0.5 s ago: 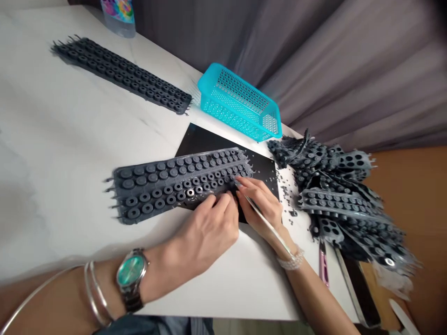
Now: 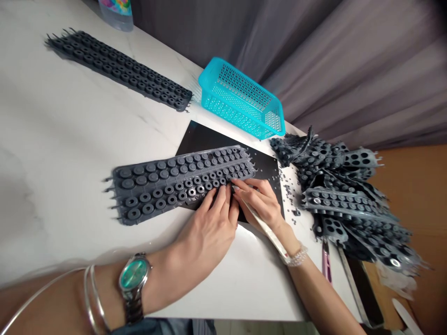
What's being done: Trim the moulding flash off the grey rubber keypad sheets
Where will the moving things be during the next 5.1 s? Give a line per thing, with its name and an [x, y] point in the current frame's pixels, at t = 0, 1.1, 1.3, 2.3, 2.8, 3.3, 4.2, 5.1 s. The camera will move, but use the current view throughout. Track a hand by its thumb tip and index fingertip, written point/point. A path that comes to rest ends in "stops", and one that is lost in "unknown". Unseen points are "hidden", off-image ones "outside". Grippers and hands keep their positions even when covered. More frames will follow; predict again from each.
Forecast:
white pen-shaped craft knife: [261, 222] [258, 224] [257, 223] [282, 216] [264, 223] [258, 222] [260, 225] [251, 225]
right hand: [239, 197]/[233, 194] [239, 198]/[229, 192] [239, 197]/[228, 191] [253, 186]/[248, 181] [239, 198]/[231, 192] [240, 193]/[230, 188] [240, 203]/[232, 194] [237, 199]/[228, 193]

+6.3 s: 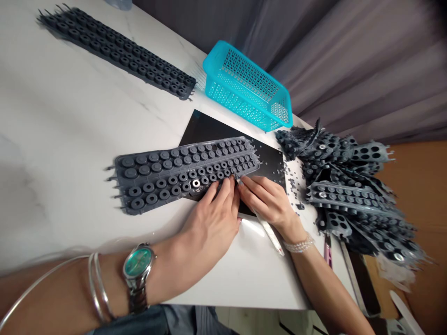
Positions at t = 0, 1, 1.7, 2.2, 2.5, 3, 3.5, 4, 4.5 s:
white pen-shaped craft knife: [261, 219] [258, 213] [270, 206] [259, 208] [252, 208] [274, 189] [261, 203] [259, 204] [251, 209]
grey rubber keypad sheet: [186, 172] [186, 170] [184, 168] [190, 168] [192, 168] stops
left hand: [231, 217]/[236, 190] [232, 215]/[237, 190] [225, 194]/[234, 169] [221, 199]/[230, 169] [221, 199]/[229, 170] [223, 198]/[230, 173] [224, 195]/[232, 170] [226, 195]/[229, 171] [227, 197]/[227, 173]
right hand: [244, 196]/[235, 190] [243, 191]/[234, 185] [249, 177]/[247, 177] [238, 179]/[235, 179] [238, 181]/[231, 177] [250, 170]/[247, 166] [238, 181]/[235, 177] [236, 181]/[232, 175] [236, 182]/[226, 177]

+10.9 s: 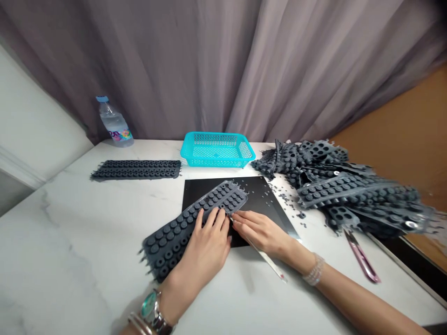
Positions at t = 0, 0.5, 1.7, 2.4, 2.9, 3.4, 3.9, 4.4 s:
white pen-shaped craft knife: [261, 252] [255, 248] [259, 247] [252, 243] [267, 223] [273, 225] [276, 232] [263, 249]
right hand: [239, 230]/[233, 228] [235, 227]/[226, 218] [239, 229]/[231, 224] [235, 226]/[227, 218] [250, 205]/[240, 199] [250, 208]/[242, 200] [250, 214]/[242, 203] [244, 229]/[233, 221]

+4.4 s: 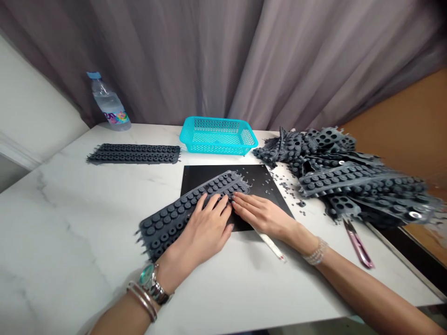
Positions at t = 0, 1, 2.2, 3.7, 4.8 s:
white pen-shaped craft knife: [261, 234] [267, 233] [263, 234] [260, 231] [268, 217]
right hand: [243, 214]/[232, 207] [244, 213]/[234, 206] [239, 215]/[231, 207] [241, 214]/[231, 207] [245, 204]/[236, 196]

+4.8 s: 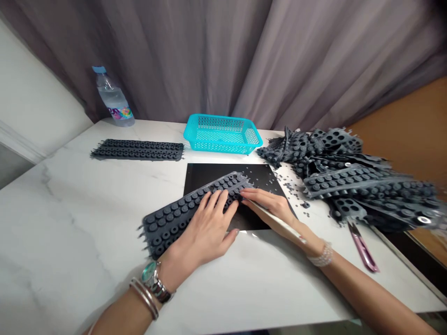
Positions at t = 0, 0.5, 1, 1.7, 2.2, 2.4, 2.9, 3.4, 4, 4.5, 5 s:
white pen-shaped craft knife: [273, 218] [266, 222] [260, 227] [290, 207] [280, 222] [274, 229] [268, 228] [282, 200] [278, 233] [275, 233] [294, 203]
right hand: [249, 204]/[240, 195] [246, 211]/[235, 205] [241, 208]/[231, 199] [267, 187]/[253, 181] [252, 201]/[246, 192] [246, 210]/[239, 204] [246, 211]/[237, 205] [260, 184]/[255, 181] [251, 213]/[244, 211] [251, 213]/[242, 210] [266, 188]/[263, 185]

